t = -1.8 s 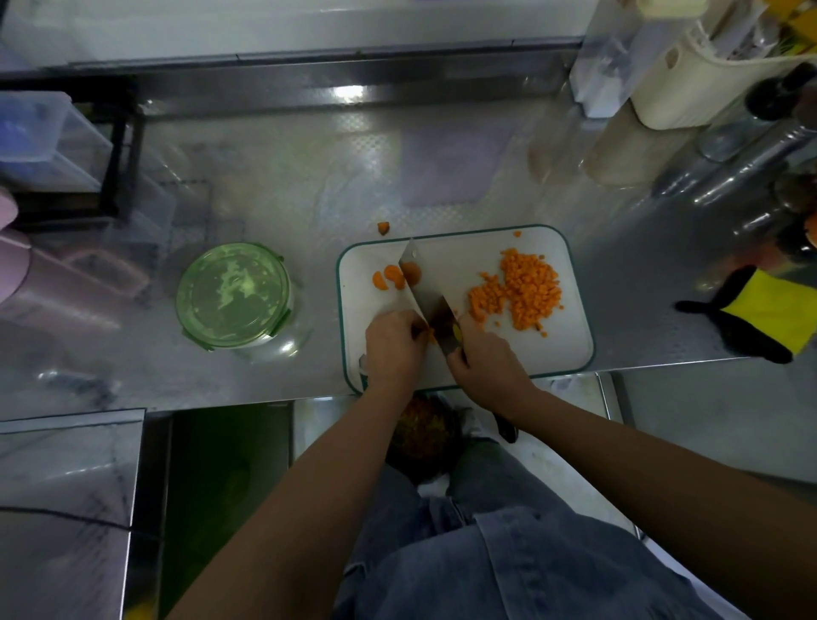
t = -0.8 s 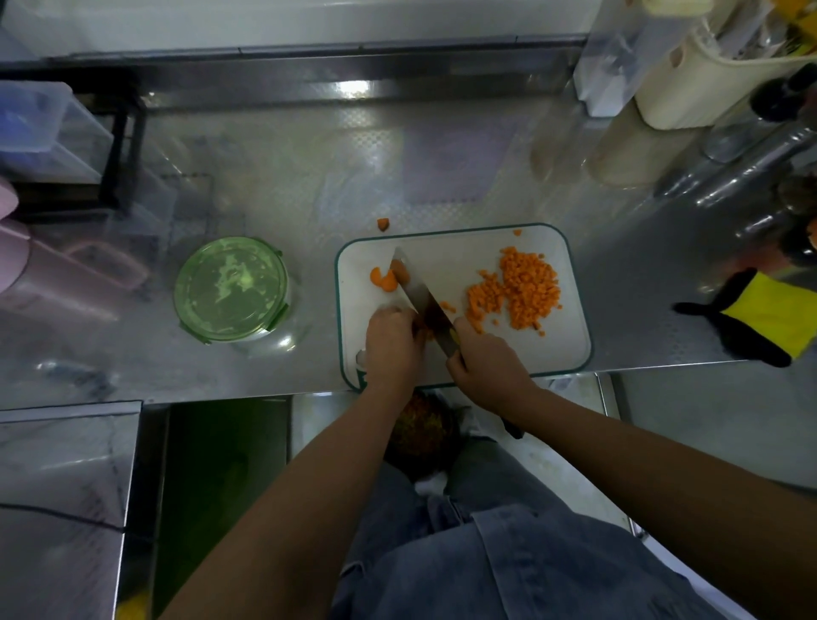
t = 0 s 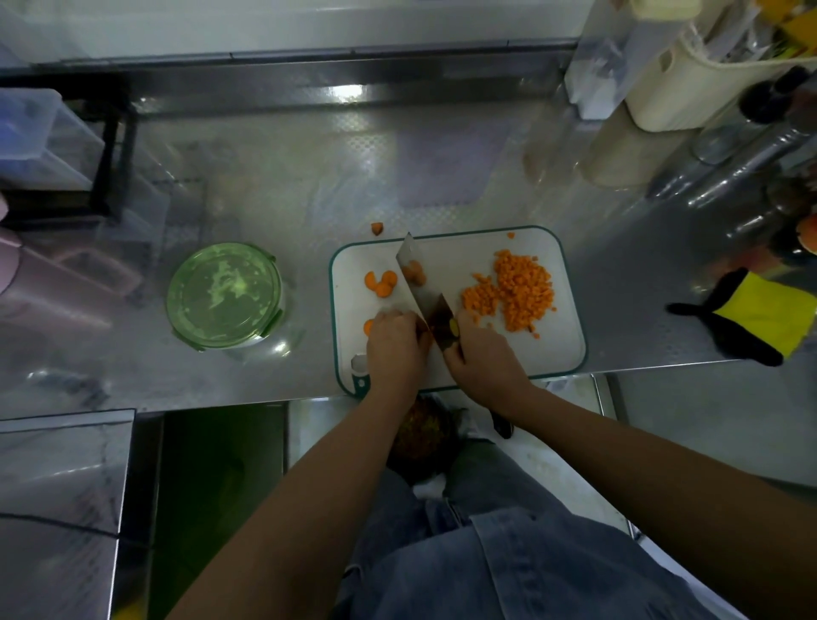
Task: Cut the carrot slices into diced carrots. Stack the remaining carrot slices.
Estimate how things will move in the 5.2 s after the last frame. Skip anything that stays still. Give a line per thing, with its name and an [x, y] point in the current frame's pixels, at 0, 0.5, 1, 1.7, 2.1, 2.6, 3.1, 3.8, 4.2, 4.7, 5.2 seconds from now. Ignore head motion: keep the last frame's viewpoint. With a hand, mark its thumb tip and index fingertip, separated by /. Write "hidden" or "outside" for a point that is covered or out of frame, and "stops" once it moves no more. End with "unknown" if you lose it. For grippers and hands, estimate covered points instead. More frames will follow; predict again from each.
cleaver with black handle: [428, 294] [429, 293] [504, 271] [532, 274] [533, 271] [529, 270] [529, 267] [536, 261] [534, 263] [525, 269] [524, 261]
bunch of carrot strips: [425, 332] [424, 331] [442, 317] [471, 318] [473, 319] [470, 319] [477, 313] [475, 310] [445, 293] [433, 289] [428, 292]
left hand: [421, 326]/[419, 333] [420, 325]/[415, 332] [437, 323]/[431, 315] [453, 336]/[457, 312] [474, 332]/[470, 294] [471, 329]/[470, 295] [467, 306]/[469, 294] [466, 294]/[469, 285] [447, 263]/[446, 275] [431, 275]/[444, 274] [434, 271]/[433, 290]
right hand: [449, 340]/[450, 321] [443, 338]/[449, 307] [507, 300]/[511, 270] [532, 299]/[531, 285] [536, 296]/[535, 279] [532, 302]/[533, 278] [532, 296]/[531, 275] [536, 288]/[533, 274] [536, 291]/[533, 277] [522, 293]/[521, 275] [525, 284]/[523, 263]

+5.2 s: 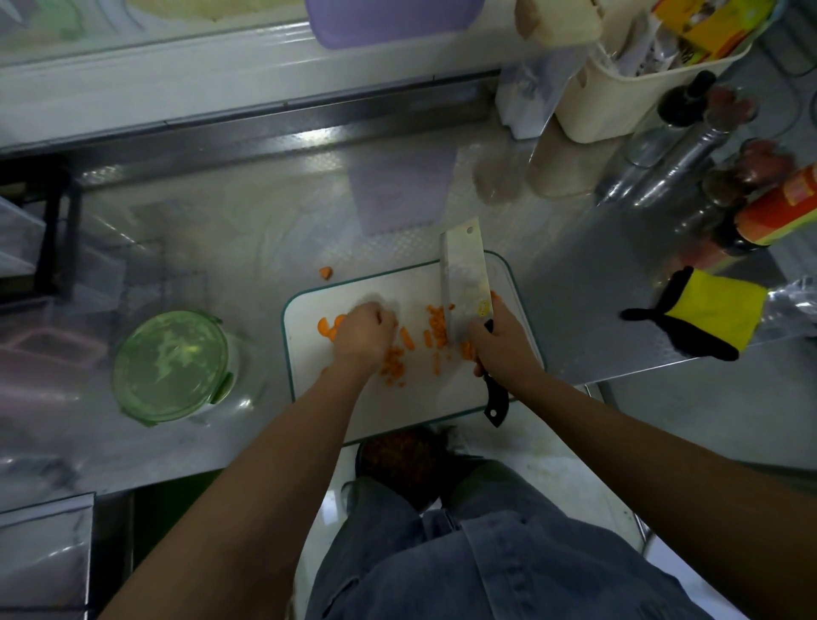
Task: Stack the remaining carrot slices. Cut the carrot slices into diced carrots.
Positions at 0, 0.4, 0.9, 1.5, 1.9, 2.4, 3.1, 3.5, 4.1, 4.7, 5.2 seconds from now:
cleaver with black handle: [467, 291] [471, 291] [478, 287] [459, 300] [396, 348] [449, 329] [447, 310] [436, 309] stops
bunch of carrot strips: [380, 331] [401, 336] [421, 336] [369, 332] [332, 369] [364, 368] [382, 352] [392, 343] [394, 344] [394, 344] [404, 336]
left hand: [383, 310]/[387, 328] [415, 329]/[392, 329] [419, 327]/[411, 323] [356, 311]/[362, 319] [325, 344]/[339, 351] [355, 347]/[370, 355] [396, 336]/[397, 317] [390, 359]/[375, 305] [390, 367]/[378, 331] [378, 357]/[372, 341] [398, 343]/[391, 322]
right hand: [470, 315]/[467, 293] [475, 316]/[470, 302] [480, 313]/[476, 301] [461, 328]/[457, 313] [406, 379]/[410, 377] [452, 356]/[461, 355] [458, 341]/[458, 330] [448, 340]/[455, 326] [444, 338]/[452, 326] [451, 341]/[454, 328] [453, 342]/[456, 334]

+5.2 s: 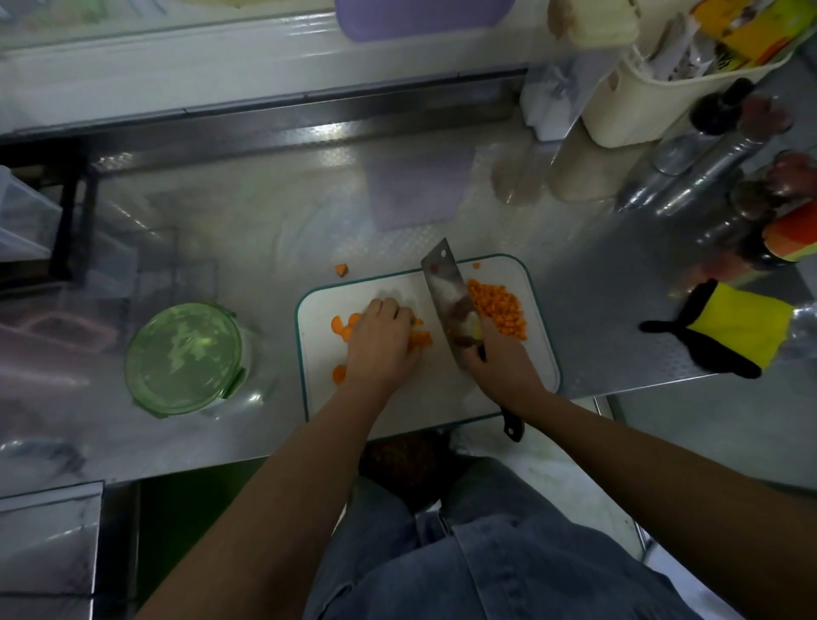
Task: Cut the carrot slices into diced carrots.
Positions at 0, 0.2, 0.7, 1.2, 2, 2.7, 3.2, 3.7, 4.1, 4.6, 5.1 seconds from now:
cleaver with black handle: [453, 308] [453, 307] [448, 308] [430, 313] [423, 310] [425, 305] [419, 306] [431, 304] [428, 305] [432, 292] [427, 305]
left hand: [413, 345]/[406, 323] [421, 336]/[412, 315] [422, 337]/[415, 328] [403, 332]/[412, 335] [402, 327]/[408, 334] [400, 329]/[410, 330] [403, 329]/[407, 331] [402, 332]/[405, 334] [414, 331]/[414, 332] [416, 327]/[414, 334] [413, 334]/[410, 341]
right hand: [469, 346]/[471, 339] [468, 345]/[471, 337] [468, 343]/[469, 326] [448, 351]/[450, 337] [442, 350]/[443, 331] [442, 345]/[445, 330] [440, 346]/[442, 324] [447, 346]/[451, 328] [447, 349]/[450, 331] [450, 335]/[455, 305] [444, 346]/[445, 325]

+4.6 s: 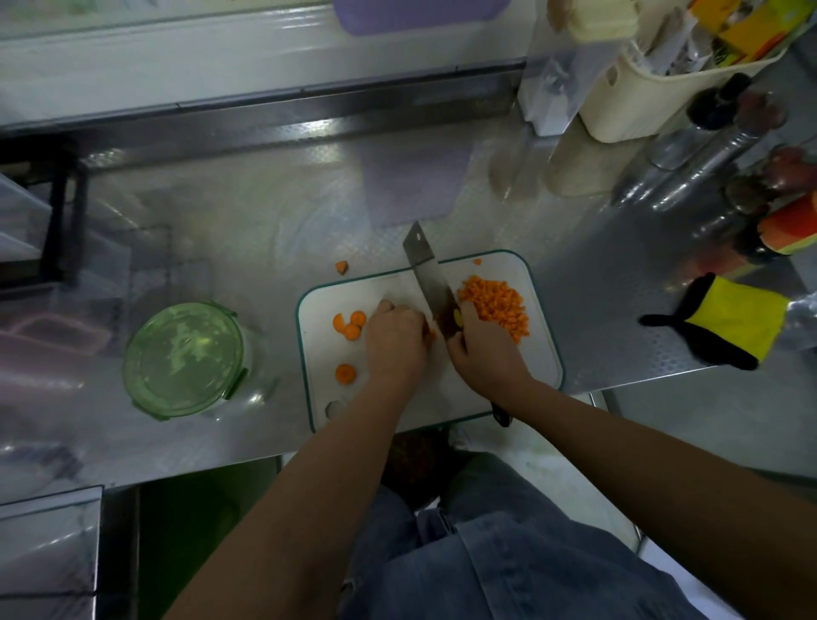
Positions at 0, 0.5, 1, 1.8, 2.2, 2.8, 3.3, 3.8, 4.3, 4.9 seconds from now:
cleaver with black handle: [435, 289] [430, 302] [446, 288] [427, 313] [415, 317] [408, 315] [410, 306] [397, 319] [426, 305] [414, 313]
bunch of carrot strips: [431, 329] [429, 333] [423, 338] [404, 348] [404, 345] [401, 346] [398, 346] [395, 348] [416, 347] [413, 348]
left hand: [419, 325]/[417, 331] [415, 331]/[413, 339] [422, 333]/[413, 320] [400, 347]/[390, 350] [396, 344]/[400, 339] [395, 341]/[395, 339] [393, 341]/[391, 332] [393, 369]/[385, 369] [408, 342]/[409, 343] [404, 348]/[405, 350]
right hand: [453, 332]/[458, 302] [447, 342]/[448, 322] [463, 329]/[464, 299] [445, 350]/[447, 311] [432, 357]/[435, 343] [426, 353]/[428, 337] [429, 347]/[430, 332] [413, 357]/[418, 339] [444, 345]/[448, 314] [432, 356]/[436, 336]

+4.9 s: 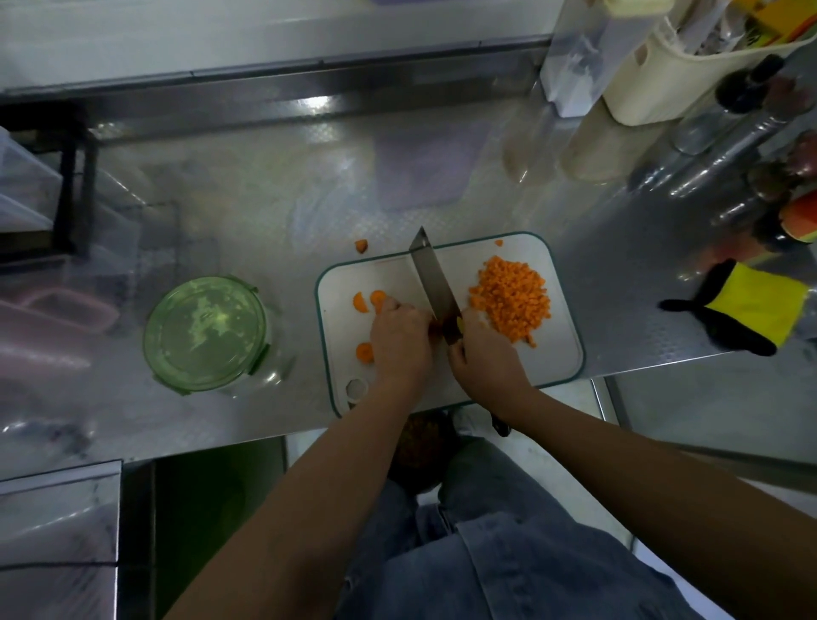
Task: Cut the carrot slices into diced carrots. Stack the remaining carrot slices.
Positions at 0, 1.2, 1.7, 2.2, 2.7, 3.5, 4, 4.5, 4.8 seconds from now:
cleaver with black handle: [438, 293] [478, 286] [441, 311] [474, 305] [523, 266] [436, 292] [433, 297] [438, 275] [440, 280]
left hand: [425, 328]/[426, 330] [433, 326]/[420, 328] [401, 339]/[398, 331] [415, 343]/[413, 330] [478, 327]/[483, 288] [424, 303]/[441, 316] [417, 305]/[424, 320] [402, 306]/[404, 313] [382, 333]/[381, 316]
right hand: [455, 335]/[459, 316] [492, 326]/[497, 314] [461, 353]/[463, 332] [486, 338]/[493, 339] [516, 294]/[526, 297] [477, 331]/[449, 290] [477, 309]/[468, 290] [447, 315]/[447, 306] [450, 321]/[456, 313]

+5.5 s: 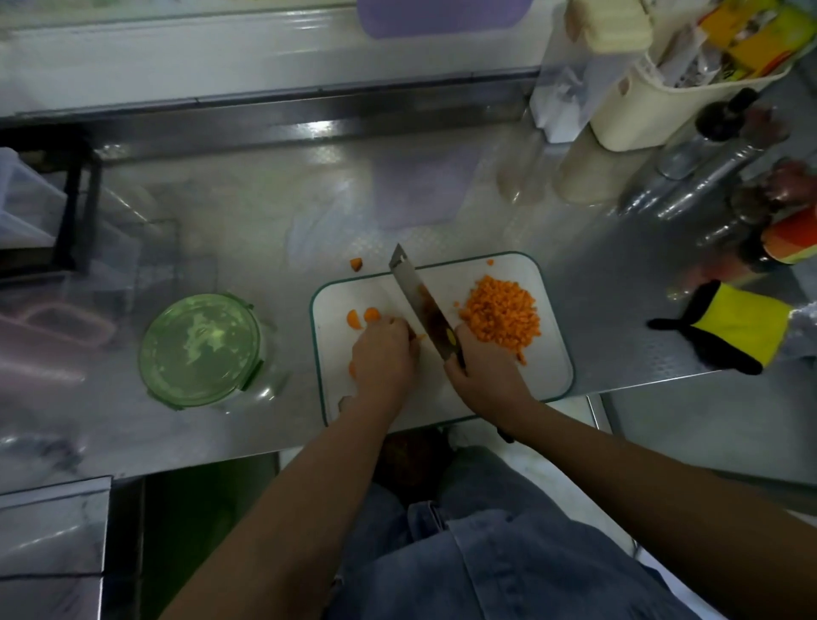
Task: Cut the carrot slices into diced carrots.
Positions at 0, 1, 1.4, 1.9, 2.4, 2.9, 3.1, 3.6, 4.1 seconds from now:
thick round carrot slice: [354, 368] [354, 368] [355, 367] [357, 366] [358, 366] [414, 353] [422, 344] stops
left hand: [409, 331]/[404, 336] [404, 330]/[403, 336] [394, 333]/[397, 336] [358, 343]/[349, 333] [357, 375]/[350, 353] [413, 347]/[403, 343] [424, 337]/[412, 343] stops
right hand: [448, 354]/[455, 348] [455, 344]/[456, 328] [435, 356]/[439, 357] [443, 349]/[450, 352] [444, 329]/[451, 325] [449, 338]/[452, 332] [463, 349]/[463, 344] [461, 362]/[459, 347] [458, 351]/[458, 337]

